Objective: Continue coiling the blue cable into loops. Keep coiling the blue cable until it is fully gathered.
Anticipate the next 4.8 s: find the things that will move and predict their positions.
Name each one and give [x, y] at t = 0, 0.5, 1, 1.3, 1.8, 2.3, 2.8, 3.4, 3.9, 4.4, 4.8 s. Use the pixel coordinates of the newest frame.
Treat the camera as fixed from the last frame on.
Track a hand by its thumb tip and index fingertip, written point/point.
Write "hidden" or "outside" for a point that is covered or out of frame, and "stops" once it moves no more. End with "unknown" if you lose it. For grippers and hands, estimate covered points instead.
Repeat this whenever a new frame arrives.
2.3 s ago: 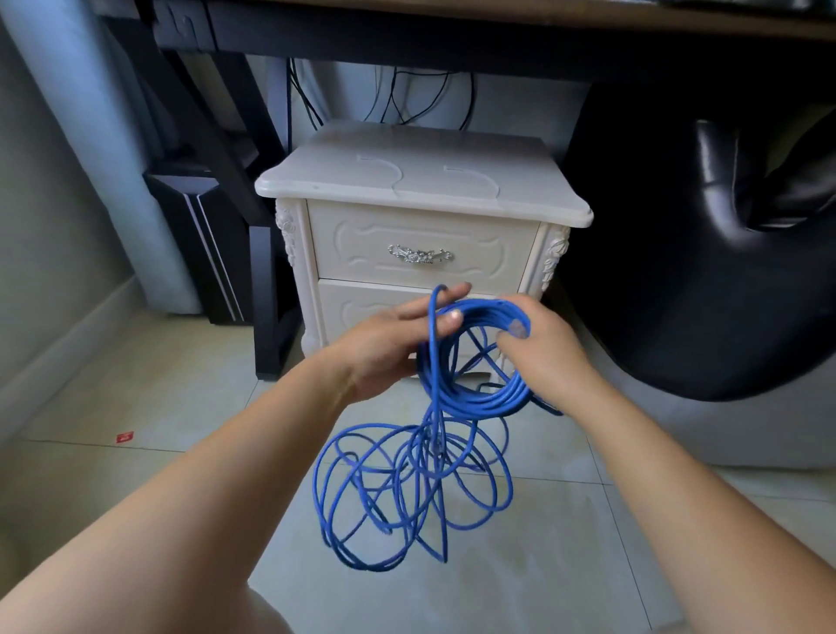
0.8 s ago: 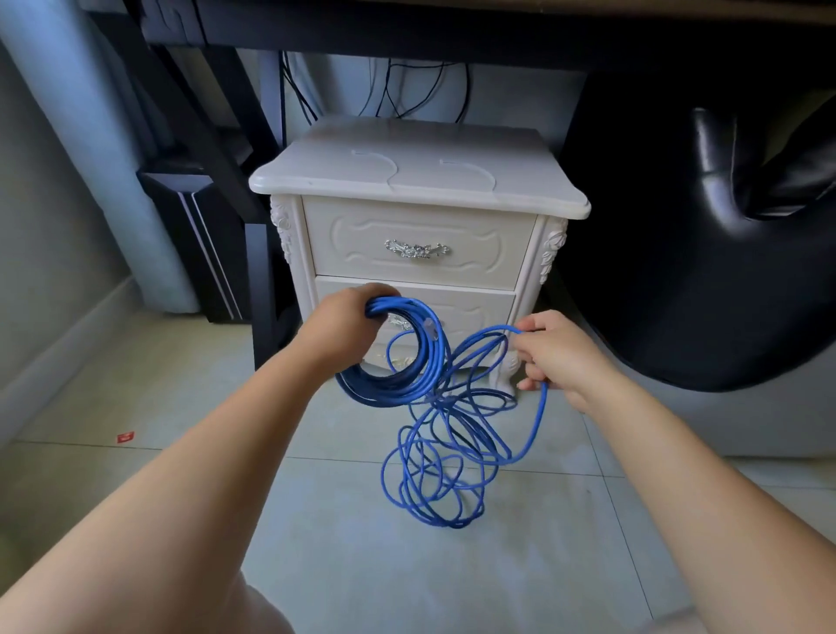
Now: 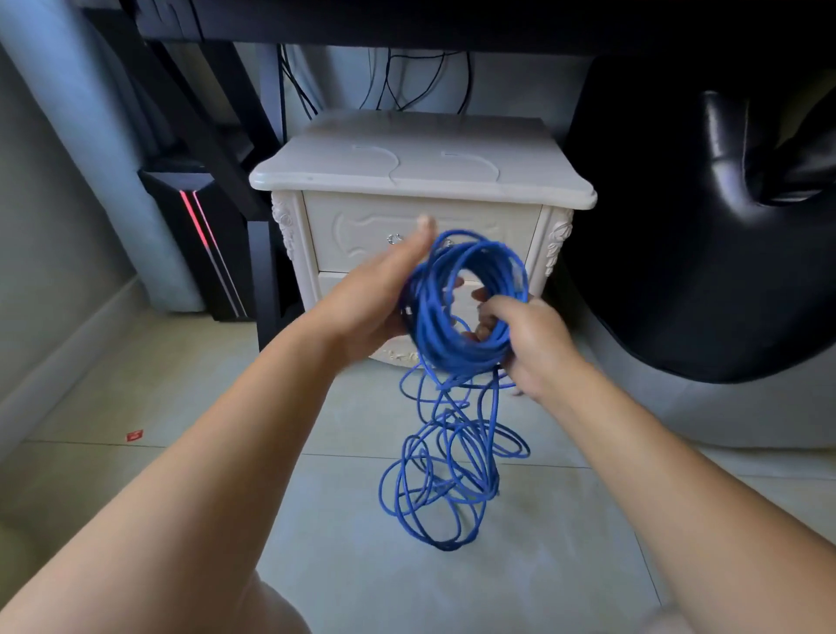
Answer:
blue ethernet cable: [460, 359] [515, 323] [507, 327] [513, 327] [515, 326] [487, 374] [453, 433] [444, 449] [419, 388] [441, 380] [477, 347]
left hand: [432, 234]/[455, 271] [472, 338]/[486, 351] [470, 338]/[484, 341] [474, 341]/[483, 337] [492, 351]/[490, 339] [439, 277]/[459, 363] [484, 376]/[467, 374] [451, 365]/[476, 365] [390, 306]/[398, 304] [427, 288]/[432, 284] [435, 275]/[445, 313]
right hand: [482, 308]/[481, 298] [531, 300]/[538, 286] [533, 305]/[512, 288] [537, 302]/[515, 288] [540, 304]/[521, 290] [539, 343]/[537, 341] [488, 359]/[483, 357] [454, 396]/[443, 329] [539, 375]/[511, 376] [450, 334]/[455, 298] [507, 303]/[500, 291]

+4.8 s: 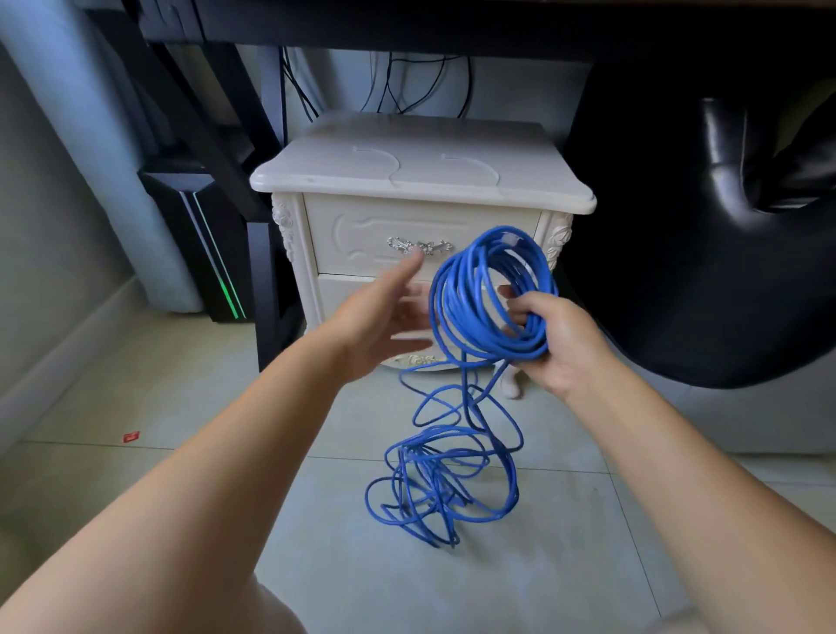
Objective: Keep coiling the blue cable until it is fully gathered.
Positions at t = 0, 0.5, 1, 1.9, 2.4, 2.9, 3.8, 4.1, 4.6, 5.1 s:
blue ethernet cable: [477, 350] [483, 356] [512, 352] [496, 368] [474, 405] [465, 403] [484, 347] [486, 373] [427, 326] [440, 336]
left hand: [435, 279]/[444, 316] [482, 402]/[485, 406] [421, 422]/[473, 420] [452, 340]/[452, 357] [443, 300]/[460, 329] [467, 301]/[458, 344] [401, 324]/[411, 324] [450, 335]/[460, 233] [381, 245]/[381, 253] [409, 255]/[415, 254]
right hand: [507, 306]/[500, 295] [496, 302]/[502, 296] [532, 292]/[518, 282] [537, 327]/[532, 321] [521, 361]/[508, 355] [513, 342]/[509, 341] [510, 291]/[524, 272] [502, 313]/[492, 288] [495, 346]/[489, 314] [437, 323]/[488, 233]

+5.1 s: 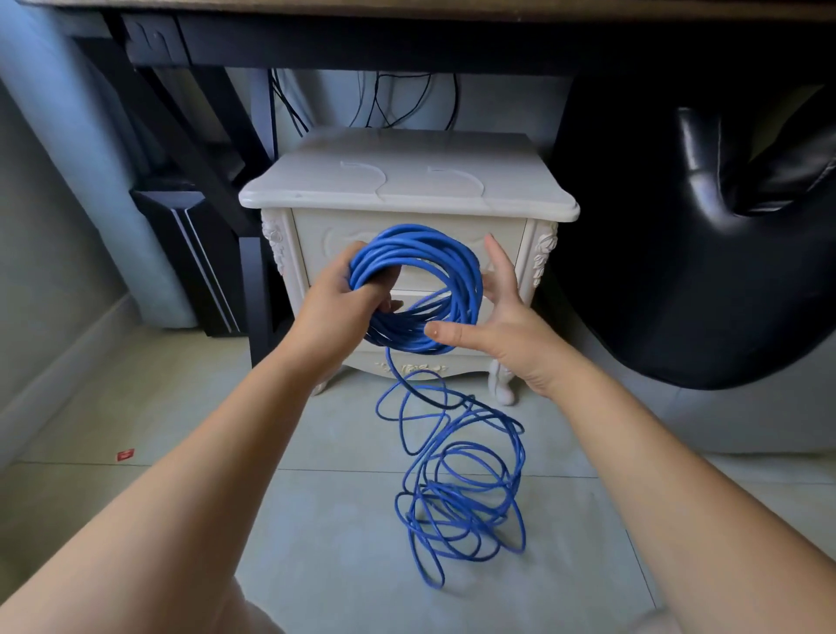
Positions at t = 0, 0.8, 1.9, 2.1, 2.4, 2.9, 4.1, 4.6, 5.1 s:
blue ethernet cable: [425, 346] [444, 397] [446, 364] [450, 369] [446, 401] [447, 402] [478, 360] [505, 357] [447, 418]
left hand: [392, 268]/[398, 267] [433, 331]/[449, 262] [429, 295]/[420, 289] [437, 318]/[424, 279] [428, 324]/[430, 313] [419, 310]/[414, 312] [409, 452]/[421, 426] [431, 355]/[424, 367] [456, 332]/[444, 315]
right hand: [420, 334]/[471, 244] [452, 328]/[447, 316] [466, 318]/[469, 312] [472, 315]/[473, 306] [450, 333]/[448, 317] [464, 326]/[444, 308] [505, 303]/[506, 304] [548, 304]/[548, 297] [481, 360]/[472, 349]

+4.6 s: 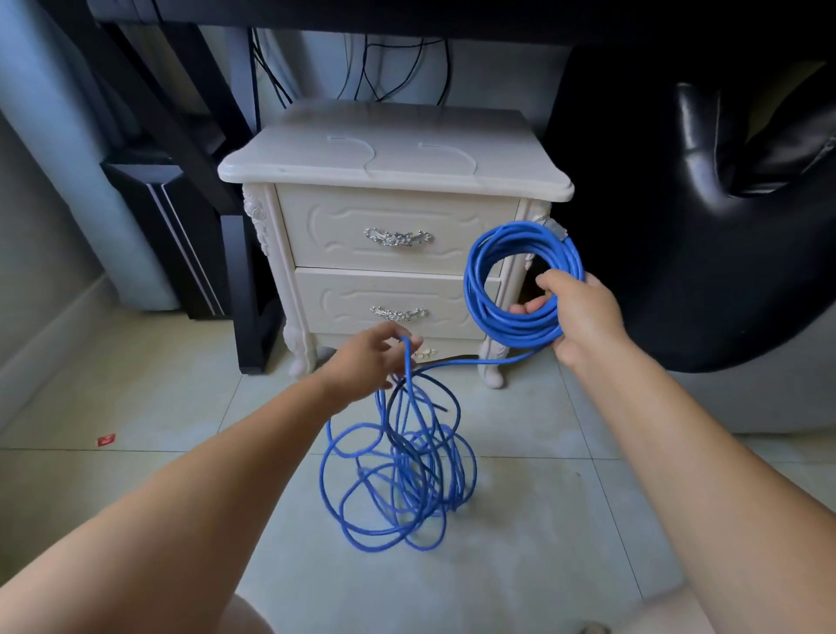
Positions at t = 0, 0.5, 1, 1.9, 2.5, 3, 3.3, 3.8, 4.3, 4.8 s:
blue ethernet cable: [496, 340] [437, 401] [431, 429] [407, 337] [414, 355] [425, 348] [437, 351] [432, 385] [424, 374] [414, 355]
left hand: [421, 338]/[413, 349] [447, 313]/[435, 296] [449, 384]/[464, 320] [379, 247]/[386, 225] [392, 262]/[398, 246] [399, 260]/[399, 258] [417, 283]/[417, 285] [419, 307]/[439, 250] [397, 276]/[401, 276] [383, 291]/[381, 299]
right hand: [541, 285]/[541, 278] [472, 343]/[463, 332] [434, 366]/[428, 353] [509, 284]/[496, 284] [461, 256]/[447, 275] [416, 308]/[430, 302] [456, 311]/[466, 296] [446, 317]/[439, 298] [429, 301]/[441, 294] [418, 285]/[437, 266]

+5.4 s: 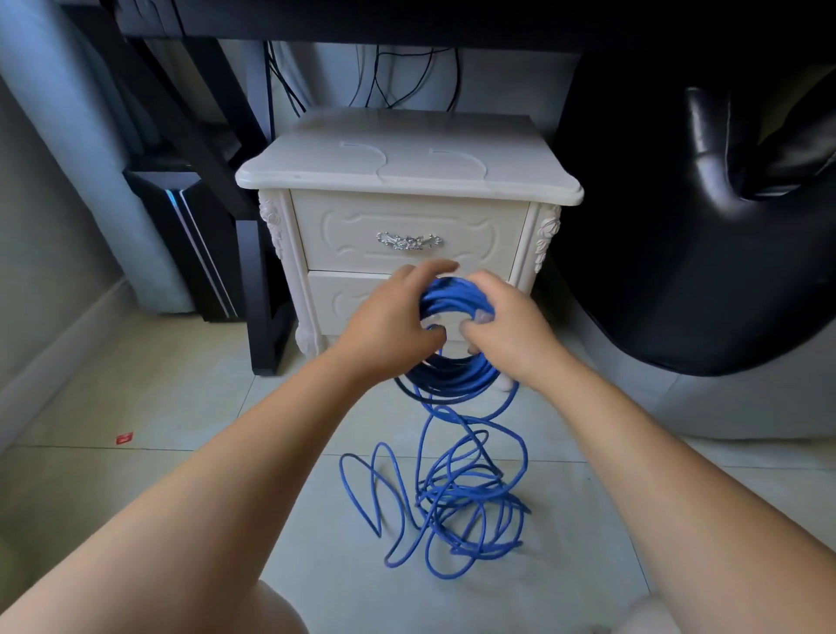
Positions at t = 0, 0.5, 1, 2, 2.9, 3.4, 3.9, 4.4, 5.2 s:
blue ethernet cable: [448, 388] [445, 388] [456, 359] [476, 344] [452, 391] [442, 406] [439, 397] [434, 372] [444, 397]
left hand: [438, 327]/[453, 266] [433, 295]/[439, 293] [461, 269]/[448, 271] [430, 316]/[429, 316] [457, 330]/[465, 301] [447, 344]/[453, 317] [427, 325]/[447, 298] [422, 281]/[425, 270] [431, 309]/[449, 263]
right hand: [470, 321]/[447, 289] [444, 319]/[459, 292] [481, 302]/[486, 284] [541, 301]/[537, 282] [486, 334]/[476, 310] [455, 353]/[441, 317] [447, 315]/[434, 310] [431, 303]/[435, 275] [449, 312]/[450, 284]

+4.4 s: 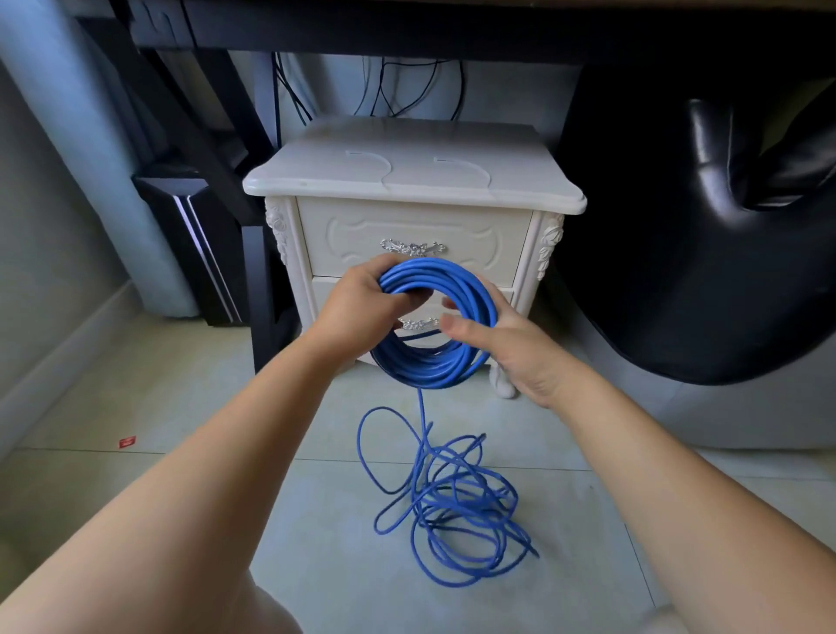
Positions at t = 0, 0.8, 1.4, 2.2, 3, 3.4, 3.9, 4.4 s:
blue ethernet cable: [438, 379] [447, 404] [440, 365] [446, 406] [459, 377] [450, 415] [449, 398] [438, 364]
left hand: [426, 289]/[429, 277] [434, 316]/[453, 271] [408, 283]/[407, 291] [439, 316]/[443, 307] [447, 316]/[432, 303] [444, 361]/[461, 277] [438, 312]/[434, 308] [418, 288]/[409, 290]
right hand: [435, 310]/[439, 283] [452, 320]/[453, 292] [449, 293]/[451, 296] [443, 323]/[449, 291] [475, 321]/[477, 309] [454, 348]/[440, 325] [451, 340]/[453, 305] [431, 332]/[453, 305]

